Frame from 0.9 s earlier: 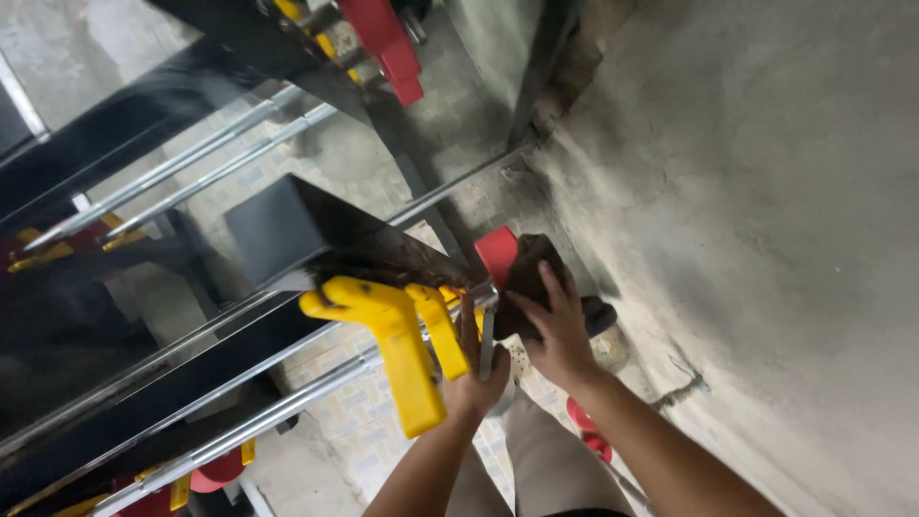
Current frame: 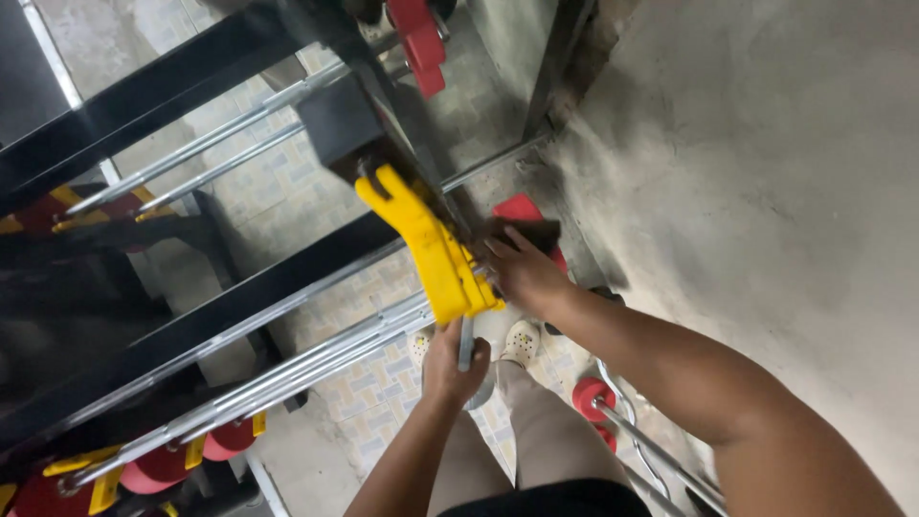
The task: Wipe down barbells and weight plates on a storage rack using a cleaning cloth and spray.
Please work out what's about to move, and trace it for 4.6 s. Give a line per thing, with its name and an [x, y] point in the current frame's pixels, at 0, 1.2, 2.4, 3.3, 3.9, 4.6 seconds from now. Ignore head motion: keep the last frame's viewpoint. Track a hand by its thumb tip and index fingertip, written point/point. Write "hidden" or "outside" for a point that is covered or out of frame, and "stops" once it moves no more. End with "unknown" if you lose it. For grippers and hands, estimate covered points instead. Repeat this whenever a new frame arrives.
dark brown cleaning cloth: [517, 237] [192, 419] [118, 474] outside outside [18, 464]
grey spray bottle: [471, 362] outside outside outside outside outside
left hand: [480, 346]/[474, 324] outside/[145, 502] outside outside outside outside
right hand: [494, 283]/[482, 266] [203, 452]/[184, 452] [146, 479]/[125, 484] outside [5, 506]/outside [37, 503]/[50, 482]

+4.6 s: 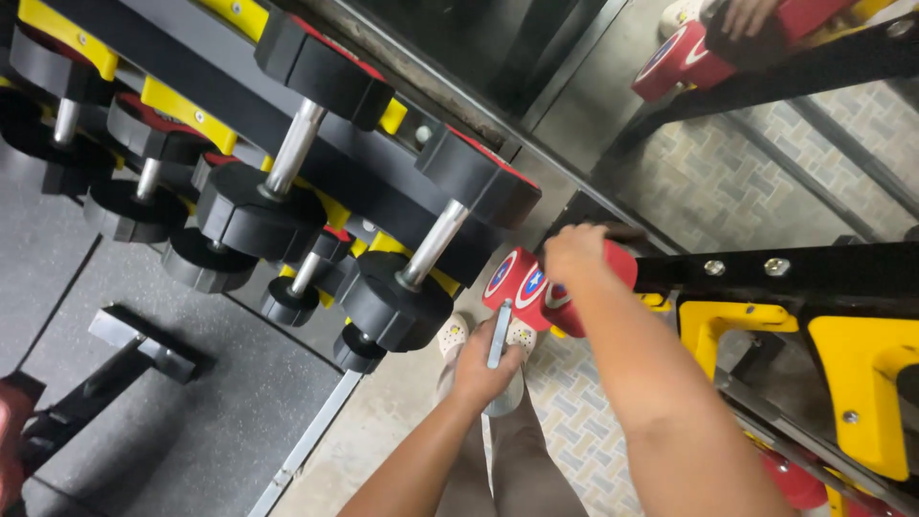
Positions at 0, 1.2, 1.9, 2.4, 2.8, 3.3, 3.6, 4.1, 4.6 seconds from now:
dark brown cleaning cloth: [582, 217] [582, 293] [599, 346] outside outside outside outside outside outside
grey spray bottle: [500, 359] [509, 404] [522, 507] outside outside outside outside outside outside
left hand: [518, 349]/[505, 311] [524, 399]/[523, 352] [538, 500]/[523, 448] outside outside outside outside outside outside
right hand: [555, 264]/[558, 250] [576, 343]/[578, 314] [612, 375]/[616, 360] outside outside outside outside outside outside

